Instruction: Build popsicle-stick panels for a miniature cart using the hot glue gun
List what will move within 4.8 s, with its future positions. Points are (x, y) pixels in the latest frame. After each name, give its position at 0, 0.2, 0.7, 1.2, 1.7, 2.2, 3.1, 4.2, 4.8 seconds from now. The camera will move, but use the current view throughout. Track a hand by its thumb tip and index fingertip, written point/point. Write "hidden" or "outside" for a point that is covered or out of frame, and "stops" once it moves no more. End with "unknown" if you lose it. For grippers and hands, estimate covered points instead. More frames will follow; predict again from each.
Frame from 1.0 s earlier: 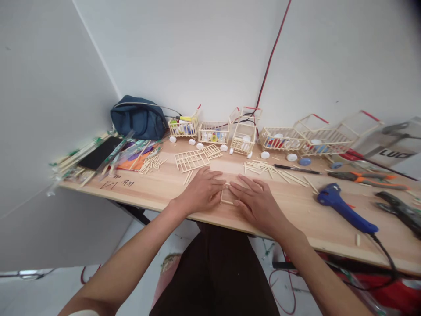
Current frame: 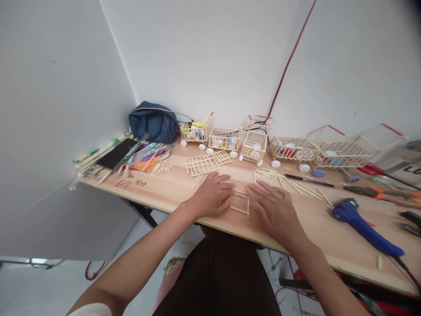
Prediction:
blue hot glue gun: (359, 223) (359, 223) (359, 223) (359, 223) (355, 216) (358, 218) (360, 205) (269, 199) (267, 198)
short wooden stick: (195, 182) (197, 181) (199, 180) (199, 182) (233, 185) (245, 173) (239, 168) stops
left hand: (229, 198)/(236, 197) (224, 185)/(233, 180) (190, 183)/(193, 186) (190, 185)/(194, 185) (224, 186)/(228, 188) (236, 174)/(237, 177) (231, 171)/(233, 173) stops
right hand: (254, 203)/(245, 191) (259, 199)/(250, 189) (262, 195)/(251, 188) (266, 193)/(258, 185) (336, 213)/(345, 203) (359, 225)/(373, 217) (336, 208)/(324, 202) (264, 205)/(270, 225) (263, 205)/(271, 226)

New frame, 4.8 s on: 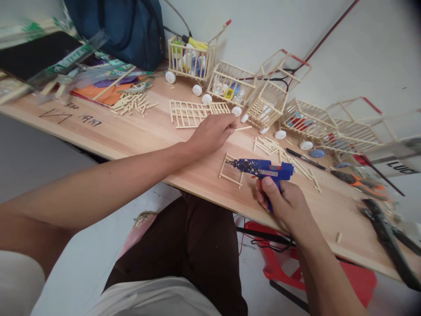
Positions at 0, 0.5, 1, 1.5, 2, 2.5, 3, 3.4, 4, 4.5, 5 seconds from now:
blue hot glue gun: (265, 171) (264, 171) (265, 171) (265, 171) (265, 171) (265, 172) (299, 167) (291, 185) (288, 186) stops
right hand: (262, 179)/(260, 201) (261, 179)/(260, 200) (261, 178)/(261, 201) (261, 178)/(262, 203) (261, 178)/(263, 203) (261, 180)/(263, 205) (314, 172)/(278, 187) (288, 193)/(279, 215) (282, 194)/(281, 219) (283, 192)/(284, 223) (282, 193)/(287, 224)

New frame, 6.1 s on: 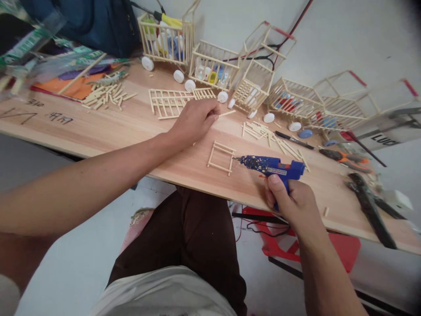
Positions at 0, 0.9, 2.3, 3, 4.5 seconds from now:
blue hot glue gun: (274, 169) (283, 169) (330, 180) (332, 183) (332, 183)
short wooden stick: (226, 113) (226, 113) (214, 118) (230, 151) (223, 151)
left hand: (213, 118)/(216, 121) (211, 118)/(216, 121) (216, 121)/(217, 127) (223, 146)/(225, 151) (207, 145)/(211, 149)
right hand: (269, 176)/(275, 204) (283, 178)/(272, 198) (337, 178)/(343, 163) (240, 158)/(240, 160) (243, 158)/(242, 161)

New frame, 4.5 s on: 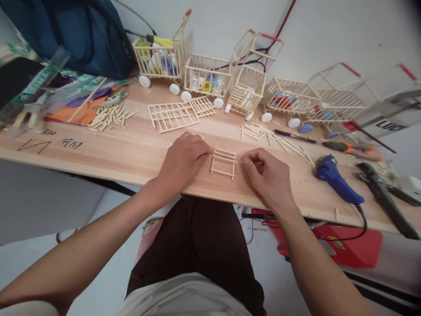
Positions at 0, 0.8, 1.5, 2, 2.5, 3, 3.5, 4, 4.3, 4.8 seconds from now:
left hand: (208, 152)/(213, 156) (214, 157)/(216, 164) (212, 157)/(217, 162) (204, 151)/(218, 154) (216, 160)/(217, 164) (217, 161)/(216, 164) (217, 165)/(227, 160) (219, 165)/(226, 162) (219, 165)/(226, 163) (218, 164)/(226, 159)
right hand: (245, 162)/(244, 164) (241, 173)/(231, 166) (241, 172)/(231, 165) (246, 169)/(239, 156) (238, 173)/(229, 161) (237, 172)/(230, 164) (227, 179)/(226, 152) (224, 180)/(224, 156) (226, 180)/(224, 155) (228, 178)/(225, 158)

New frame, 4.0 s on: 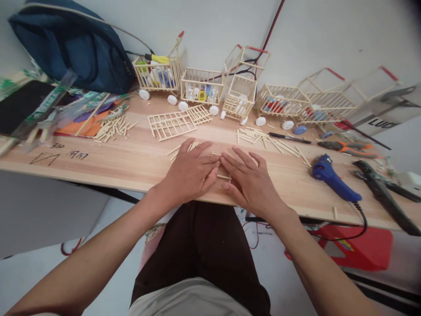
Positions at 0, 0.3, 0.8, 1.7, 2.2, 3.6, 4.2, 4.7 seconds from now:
right hand: (222, 183)/(220, 160) (223, 184)/(221, 159) (225, 181)/(222, 162) (228, 183)/(223, 162) (225, 183)/(221, 159) (233, 177)/(225, 167) (227, 179)/(224, 158) (224, 182)/(219, 161)

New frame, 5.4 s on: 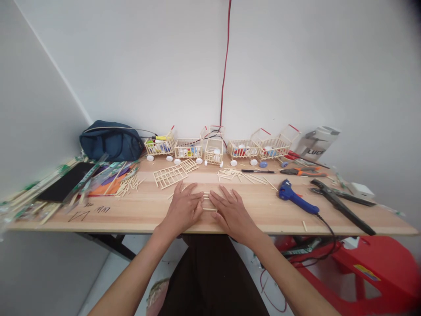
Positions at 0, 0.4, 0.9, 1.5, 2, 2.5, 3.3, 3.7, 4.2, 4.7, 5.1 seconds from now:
blue hot glue gun: (294, 197) (294, 197) (294, 197) (288, 194) (291, 193) (271, 195) (228, 197) (224, 198) stops
short wooden stick: (170, 197) (170, 197) (170, 197) (172, 190) (171, 189) (171, 188) (194, 164) (192, 165) stops
left hand: (200, 202)/(207, 200) (172, 191)/(180, 187) (166, 194)/(169, 198) (168, 191)/(169, 191) (167, 192)/(169, 194) (167, 191)/(169, 193) (192, 165)/(196, 165) (191, 165)/(195, 165) stops
right hand: (213, 213)/(208, 198) (222, 204)/(216, 188) (230, 198)/(222, 187) (283, 197)/(288, 187) (293, 199)/(297, 190) unknown

